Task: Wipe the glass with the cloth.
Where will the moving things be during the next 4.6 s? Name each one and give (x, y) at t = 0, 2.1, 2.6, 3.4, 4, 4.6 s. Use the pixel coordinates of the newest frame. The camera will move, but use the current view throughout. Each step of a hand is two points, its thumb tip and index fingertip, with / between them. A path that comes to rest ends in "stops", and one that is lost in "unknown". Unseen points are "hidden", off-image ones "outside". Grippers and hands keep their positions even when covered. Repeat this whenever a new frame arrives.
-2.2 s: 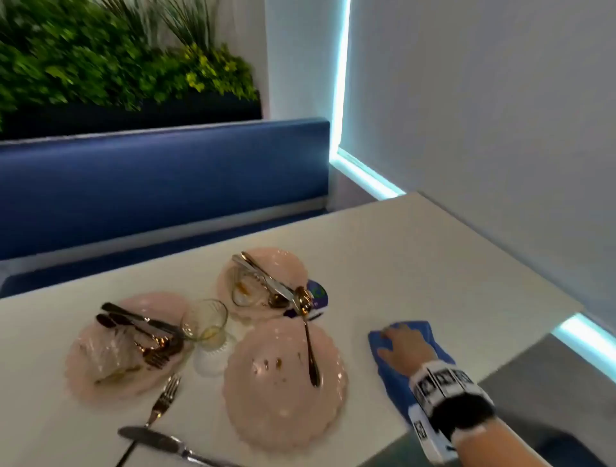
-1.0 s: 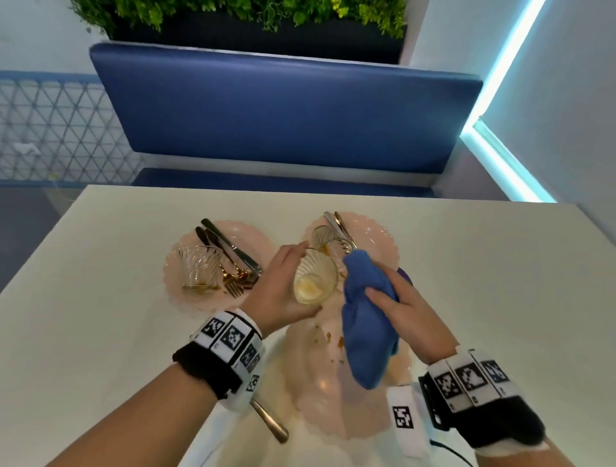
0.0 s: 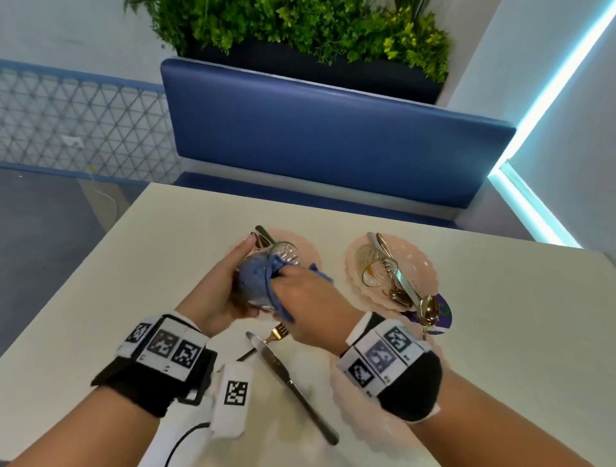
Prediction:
blue cloth: (265, 281) hidden (308, 267) (340, 277) (335, 246) (282, 258)
ribbed clear glass: (258, 280) (246, 223) (193, 251) (177, 258) stops
ribbed clear glass: (286, 253) (286, 253) (286, 253) (254, 256) (268, 254) (272, 247)
left hand: (252, 237)/(280, 255) (283, 223)/(247, 181) (219, 248)/(176, 222) (269, 264)/(238, 238) (283, 278)/(265, 230) (266, 215)/(278, 219)

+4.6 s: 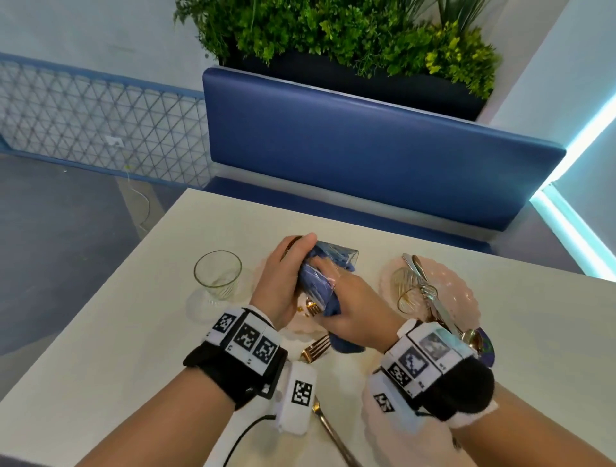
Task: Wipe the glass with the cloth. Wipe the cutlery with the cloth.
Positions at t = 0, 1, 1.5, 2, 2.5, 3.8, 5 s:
blue cloth: (327, 284) (284, 335) (297, 340) (297, 284) (307, 363) (406, 307) (364, 296)
ribbed clear glass: (318, 272) (279, 328) (264, 362) (263, 297) (303, 299) (208, 289) (208, 289)
table knife: (319, 277) (319, 277) (319, 277) (319, 277) (319, 277) (319, 274) (345, 262)
left hand: (313, 237)/(323, 241) (278, 285)/(279, 310) (289, 309)/(309, 320) (264, 252)/(289, 259) (332, 326)/(293, 273) (300, 262)/(308, 258) (333, 272)/(334, 273)
right hand: (308, 306)/(298, 261) (268, 384)/(261, 322) (251, 342)/(264, 330) (281, 294)/(289, 262) (294, 309)/(275, 304) (426, 265)/(404, 293) (380, 258)/(364, 266)

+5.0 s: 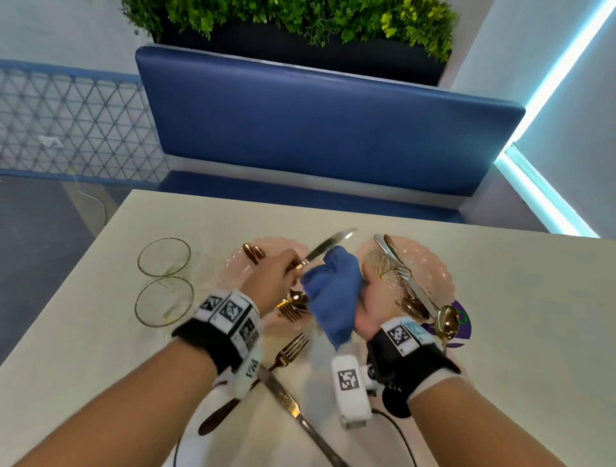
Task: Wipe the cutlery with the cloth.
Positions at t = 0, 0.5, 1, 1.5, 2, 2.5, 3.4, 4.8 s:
blue cloth: (333, 292) (357, 267) (449, 252) (370, 331) (435, 401) outside (610, 445) (411, 322)
table knife: (313, 254) (342, 295) (371, 312) (396, 288) (435, 334) (498, 363) (482, 442) outside
gold spoon: (447, 329) (447, 329) (447, 329) (447, 329) (447, 329) (447, 329) (447, 329) (387, 311)
left hand: (299, 269)/(301, 268) (338, 304)/(332, 307) (340, 329)/(353, 350) (364, 334)/(366, 320) (425, 318)/(439, 330) (497, 361)/(507, 371) (486, 430)/(473, 418) (400, 352)/(413, 364)
right hand: (344, 251)/(331, 259) (370, 231)/(359, 242) (474, 236)/(451, 245) (375, 299)/(369, 286) (427, 361)/(408, 343) (583, 452)/(578, 464) (615, 397)/(586, 397) (417, 288)/(420, 292)

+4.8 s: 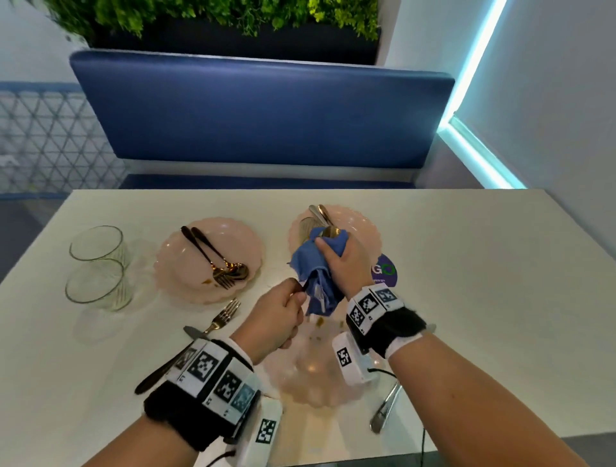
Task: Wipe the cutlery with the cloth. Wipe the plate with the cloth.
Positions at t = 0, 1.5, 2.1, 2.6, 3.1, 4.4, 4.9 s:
blue cloth: (317, 270) (399, 348) (497, 362) (468, 357) (454, 348) (312, 300) (356, 311)
gold spoon: (313, 270) (407, 281) (409, 362) (396, 342) (389, 361) stops
pink scalloped plate: (316, 356) (316, 356) (316, 356) (316, 356) (316, 356) (318, 284) (352, 256)
left hand: (299, 292)/(308, 300) (405, 285)/(422, 292) (408, 339)/(408, 347) (391, 347)/(385, 346) (383, 350)/(378, 332) (255, 257)/(271, 262) (292, 229)/(312, 239)
right hand: (317, 237)/(325, 242) (394, 309)/(393, 308) (501, 334)/(496, 332) (468, 326)/(461, 322) (455, 320)/(449, 315) (276, 330)/(277, 294) (348, 317)/(339, 297)

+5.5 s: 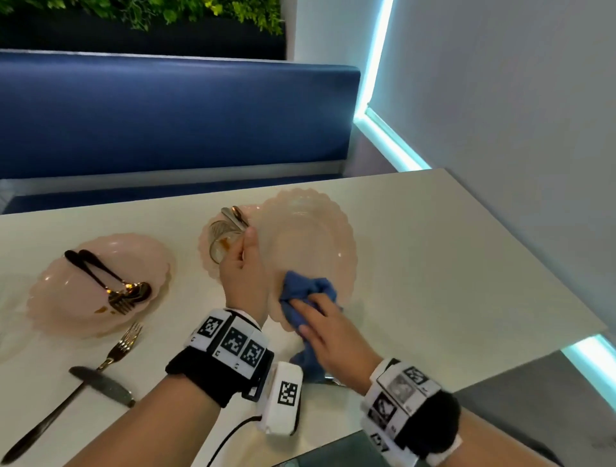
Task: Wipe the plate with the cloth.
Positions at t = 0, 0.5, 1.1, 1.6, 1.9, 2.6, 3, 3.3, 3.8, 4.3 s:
blue cloth: (306, 306) (397, 305) (436, 320) (371, 297) (315, 291) (171, 348) (161, 356) (172, 357) (164, 377) (127, 377)
pink scalloped plate: (302, 255) (358, 283) (375, 302) (370, 309) (389, 304) stops
table knife: (116, 392) (116, 392) (116, 392) (116, 392) (116, 392) (116, 392) (115, 412) (108, 421) (79, 437) (101, 339)
left hand: (247, 226)/(267, 229) (316, 245)/(333, 256) (334, 305)/(342, 306) (333, 309)/(331, 311) (213, 307)/(218, 309) (63, 401)/(57, 399) (156, 399)/(135, 414) (138, 407)/(128, 415) (102, 430)/(98, 439) (100, 365)/(117, 379)
right hand: (301, 321)/(291, 300) (391, 299)/(383, 273) (442, 291)/(426, 276) (376, 267)/(361, 261) (317, 257)/(303, 255) (159, 311)/(150, 315) (152, 318)/(140, 325) (159, 321)/(150, 328) (142, 343)/(134, 352) (109, 345)/(110, 340)

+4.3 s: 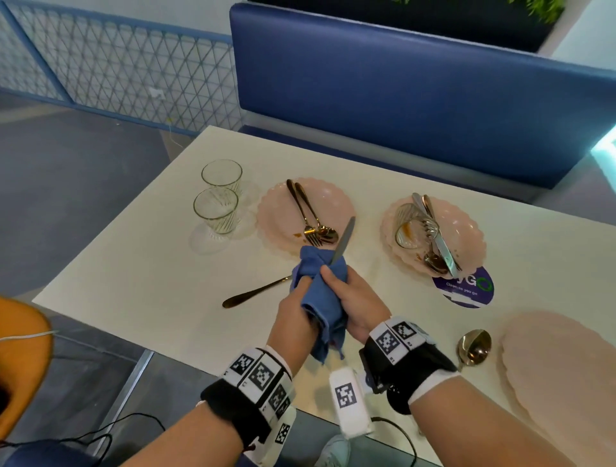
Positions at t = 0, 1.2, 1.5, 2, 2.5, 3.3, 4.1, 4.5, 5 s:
blue cloth: (321, 299) (481, 269) (442, 304) (458, 382) (538, 367) (441, 327) (346, 272) (438, 258) (403, 274)
table knife: (332, 262) (464, 290) (478, 271) (450, 287) (424, 357) (389, 376) stops
gold fork: (269, 286) (269, 286) (269, 286) (269, 286) (269, 286) (272, 281) (352, 250) (330, 237) (407, 273)
left hand: (310, 279)/(319, 296) (412, 309)/(419, 327) (422, 307)/(423, 321) (436, 273)/(448, 288) (420, 353)/(417, 353) (270, 282)/(259, 276) (332, 268)/(342, 271) (328, 240)/(325, 247) (363, 275)/(357, 294)
right hand: (321, 267)/(316, 263) (517, 252)/(497, 247) (456, 288)/(452, 281) (444, 348)/(449, 344) (539, 331)/(538, 329) (440, 287)/(444, 285) (355, 247)/(350, 251) (461, 229)/(457, 235) (440, 260)/(425, 255)

